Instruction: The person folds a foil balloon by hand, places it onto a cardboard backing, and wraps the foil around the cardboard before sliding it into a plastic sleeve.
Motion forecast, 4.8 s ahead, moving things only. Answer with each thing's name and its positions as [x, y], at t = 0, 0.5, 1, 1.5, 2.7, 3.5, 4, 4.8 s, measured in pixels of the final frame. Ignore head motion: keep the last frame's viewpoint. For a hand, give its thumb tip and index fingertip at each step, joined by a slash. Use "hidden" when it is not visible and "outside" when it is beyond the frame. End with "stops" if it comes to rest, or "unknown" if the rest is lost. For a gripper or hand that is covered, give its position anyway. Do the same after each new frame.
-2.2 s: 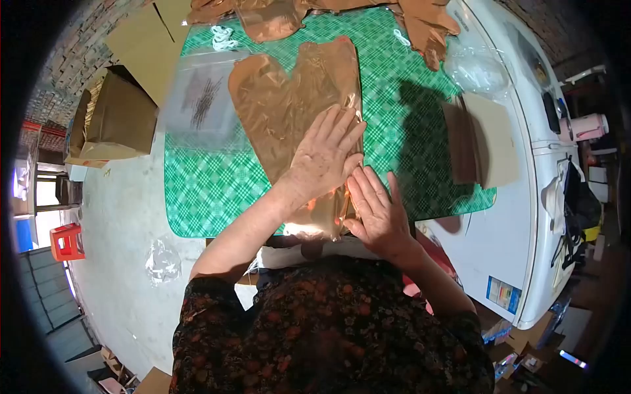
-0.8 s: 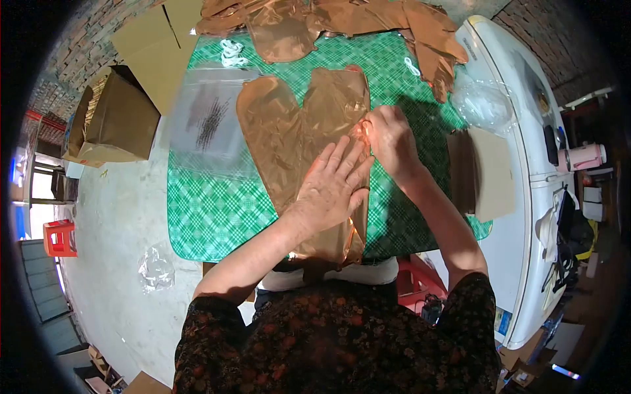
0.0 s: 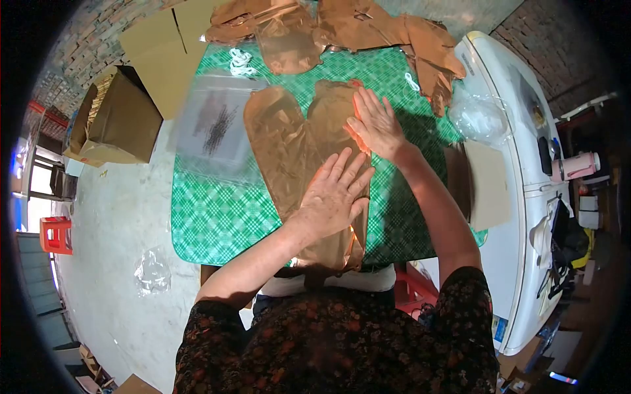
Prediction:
copper foil balloon: [317, 165] [314, 170] [313, 176] [316, 176] [319, 179] [327, 191] [332, 187] [337, 179]
left hand: [366, 200]/[371, 166] [366, 199]/[371, 168] [270, 156]/[258, 147] [269, 163]/[257, 162] [297, 221]/[282, 189] [317, 175]/[310, 158] [356, 199]/[353, 150] [339, 147]/[334, 116]
right hand: [350, 121]/[358, 95] [329, 131]/[332, 104] unknown

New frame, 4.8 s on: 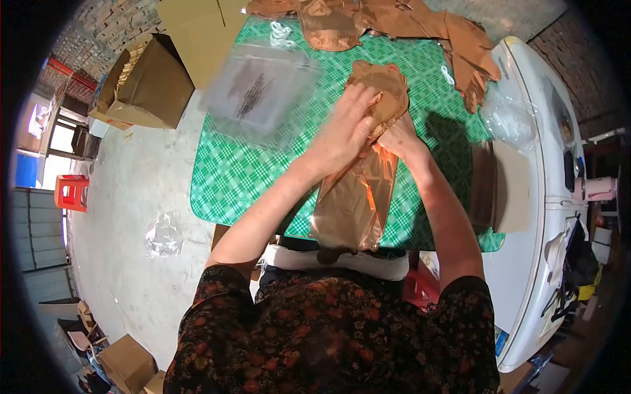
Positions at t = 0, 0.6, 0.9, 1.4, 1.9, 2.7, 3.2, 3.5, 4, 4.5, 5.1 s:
left hand: [371, 121]/[370, 92] [351, 135]/[349, 104] [358, 144]/[353, 109] [364, 152]/[359, 111] [366, 153]/[360, 113] [365, 152]/[361, 115] [366, 153]/[359, 114] [360, 174]/[361, 135] [327, 206]/[313, 192] [323, 227]/[313, 218] [363, 200]/[369, 157]
right hand: [359, 117]/[357, 89] [364, 118]/[360, 98] [363, 120]/[359, 98] [361, 116]/[357, 94] [370, 114]/[362, 90] [396, 82]/[396, 71] [355, 113]/[344, 89] [356, 112]/[344, 89] [355, 116]/[343, 92] stops

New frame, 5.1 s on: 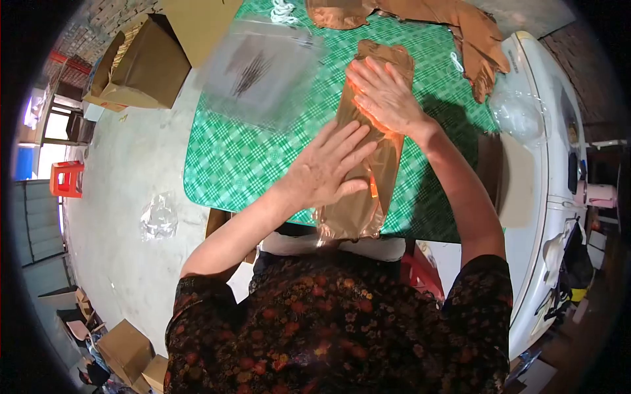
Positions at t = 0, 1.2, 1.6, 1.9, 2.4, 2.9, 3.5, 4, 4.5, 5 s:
copper foil balloon: [367, 140] [368, 134] [366, 133] [365, 135] [367, 149] [386, 148] stops
beige cardboard backing sheet: [517, 181] [517, 181] [517, 181] [517, 181] [517, 181] [517, 181] [517, 181] [513, 190] [514, 192] [519, 194]
left hand: [366, 185]/[374, 141] [378, 175]/[394, 146] unknown
right hand: [357, 98]/[349, 69] [359, 95]/[349, 69] [377, 66]/[375, 41] [380, 53]/[390, 45] [375, 67]/[387, 63] [391, 105]/[385, 75] [489, 150]/[506, 138] [493, 184]/[500, 178] [493, 173]/[501, 177] [509, 183]/[512, 183]

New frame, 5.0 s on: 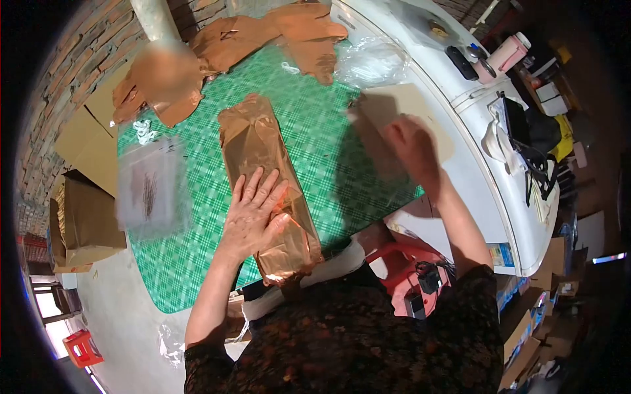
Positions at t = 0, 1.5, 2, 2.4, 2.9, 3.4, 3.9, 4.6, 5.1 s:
beige cardboard backing sheet: [406, 130] [402, 118] [256, 120] [250, 134] [250, 138] stops
right hand: [392, 128]/[396, 126] [443, 93]/[443, 96] [263, 79]/[266, 80] [241, 98]/[246, 96] [248, 104]/[249, 103] [250, 120]/[242, 112] [274, 159]/[251, 147] [272, 157]/[255, 142] [306, 216]/[294, 207]

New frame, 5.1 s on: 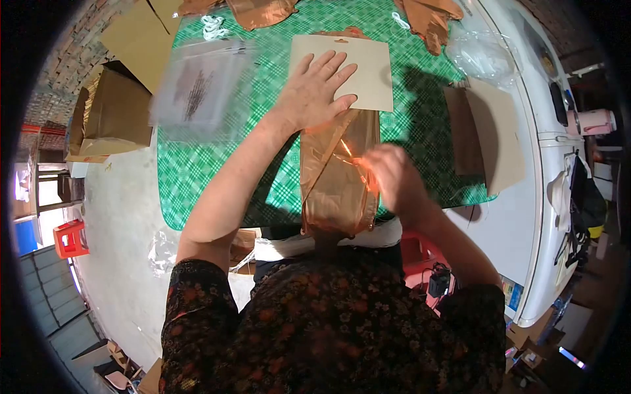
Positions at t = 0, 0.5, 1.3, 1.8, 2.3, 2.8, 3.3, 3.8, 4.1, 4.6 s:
copper foil balloon: [340, 132] [339, 133] [340, 131] [339, 131] [339, 134] [339, 140] [345, 73] [347, 72] [343, 73] [342, 74]
left hand: [352, 99]/[352, 64] [353, 102]/[352, 64] [353, 102]/[352, 64] [353, 103]/[352, 67] [354, 107]/[351, 73] [342, 86]/[348, 68] [307, 37]/[329, 46] [324, 59]/[325, 47] [312, 65]/[289, 46] [311, 101]/[297, 100]
right hand: [373, 175]/[366, 161] [343, 167]/[327, 141] [364, 215]/[345, 202] [365, 211]/[349, 193] [362, 211]/[349, 194] [377, 171]/[372, 154] [376, 27]/[372, 47] [368, 77]/[362, 77] [366, 86]/[361, 82] [366, 83]/[364, 85]

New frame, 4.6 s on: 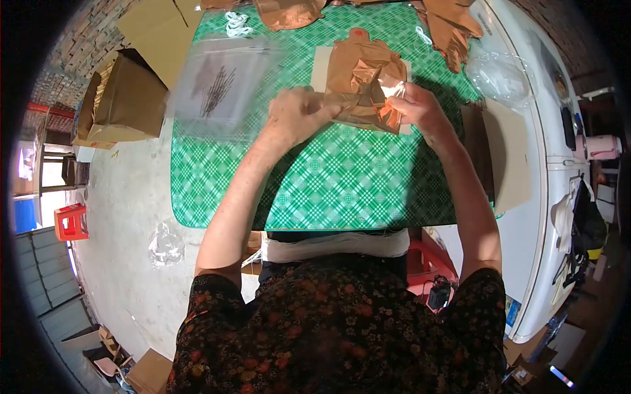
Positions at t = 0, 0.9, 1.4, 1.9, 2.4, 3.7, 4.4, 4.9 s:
left hand: [335, 110]/[319, 106] [335, 106]/[323, 104] [333, 105]/[322, 104] [332, 106]/[322, 103] [349, 110]/[340, 78] [384, 137]/[384, 99] stops
right hand: [389, 96]/[386, 97] [394, 101]/[397, 99] [393, 130]/[406, 133] [389, 129]/[402, 135] [387, 128]/[400, 130] [399, 85]/[405, 84] [394, 63]/[396, 70] [396, 53]/[397, 55]

